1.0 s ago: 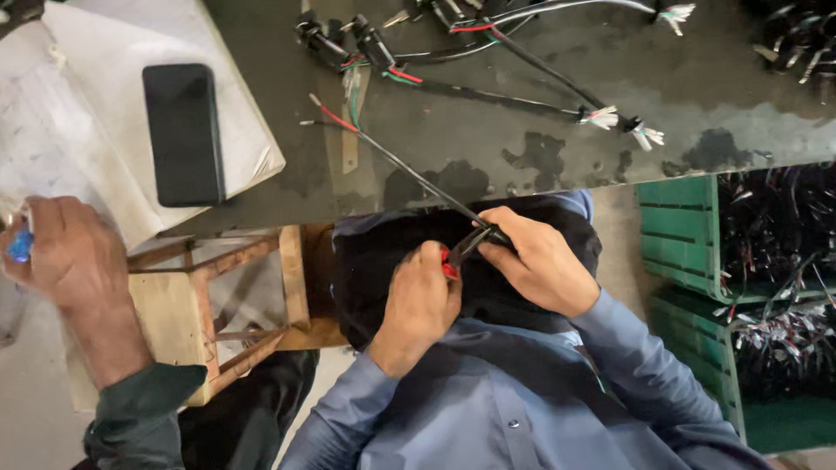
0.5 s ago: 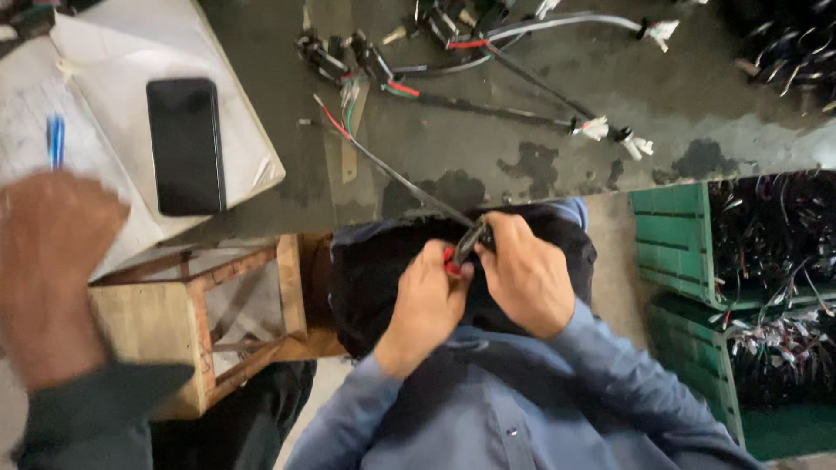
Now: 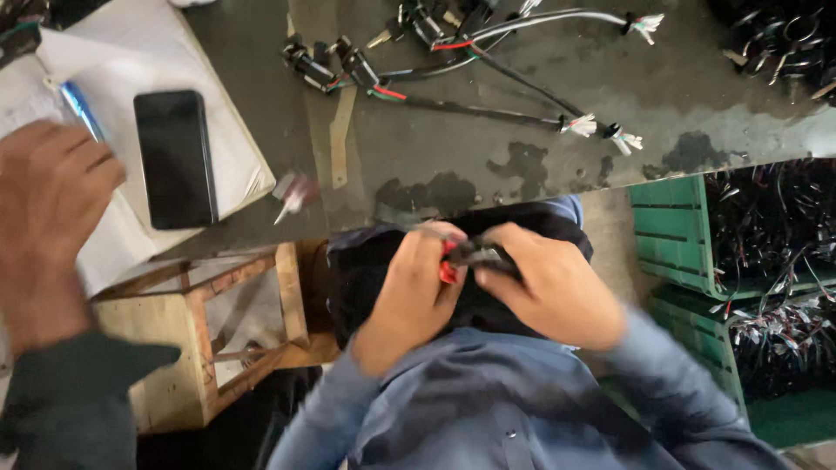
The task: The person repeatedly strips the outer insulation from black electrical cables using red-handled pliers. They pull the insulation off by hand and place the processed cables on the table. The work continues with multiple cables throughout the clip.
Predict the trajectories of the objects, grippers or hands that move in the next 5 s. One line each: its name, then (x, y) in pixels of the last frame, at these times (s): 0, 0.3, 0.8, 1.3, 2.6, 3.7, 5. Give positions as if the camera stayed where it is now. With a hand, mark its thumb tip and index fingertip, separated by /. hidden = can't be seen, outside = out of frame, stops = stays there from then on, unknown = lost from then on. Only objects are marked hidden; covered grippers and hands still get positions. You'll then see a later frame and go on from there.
red-handled needle-nose pliers: (449, 265) (437, 268) (427, 159) (427, 159) (427, 159) (427, 159) (459, 267)
black cable with ignition key switch: (425, 227) (510, 205) hidden hidden hidden hidden hidden
black cable with ignition key switch: (447, 106) (447, 106) (443, 106) (509, 229) (372, 202) (387, 252) (420, 218)
left hand: (463, 269)/(456, 250) (446, 268)/(432, 256) (428, 97)/(441, 80) (474, 272)/(478, 263) (446, 260)/(437, 239) (468, 268)/(461, 235) (472, 289)/(468, 268)
right hand: (483, 277)/(488, 252) (501, 248)/(503, 233) (524, 181)/(539, 165) (510, 218)/(495, 230) (465, 273)/(441, 259) (463, 267)/(460, 243) (491, 272)/(480, 236)

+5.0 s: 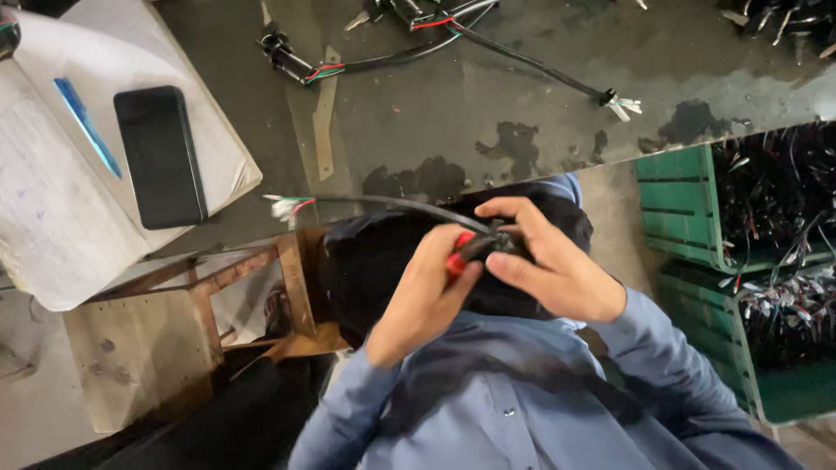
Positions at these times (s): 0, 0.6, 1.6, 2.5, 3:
red-handled needle-nose pliers: (460, 256) (355, 163) (433, 281) (448, 259) (451, 259)
black cable with ignition key switch: (418, 206) (433, 181) (432, 169) (421, 176) (417, 217)
left hand: (474, 277)/(470, 257) (402, 201)/(387, 167) (447, 284)/(442, 268) (455, 269)/(440, 260) (471, 258)/(462, 228)
right hand: (493, 261)/(481, 223) (487, 261)/(478, 236) (490, 251)/(481, 228) (480, 243)/(478, 214) (483, 276)/(485, 251)

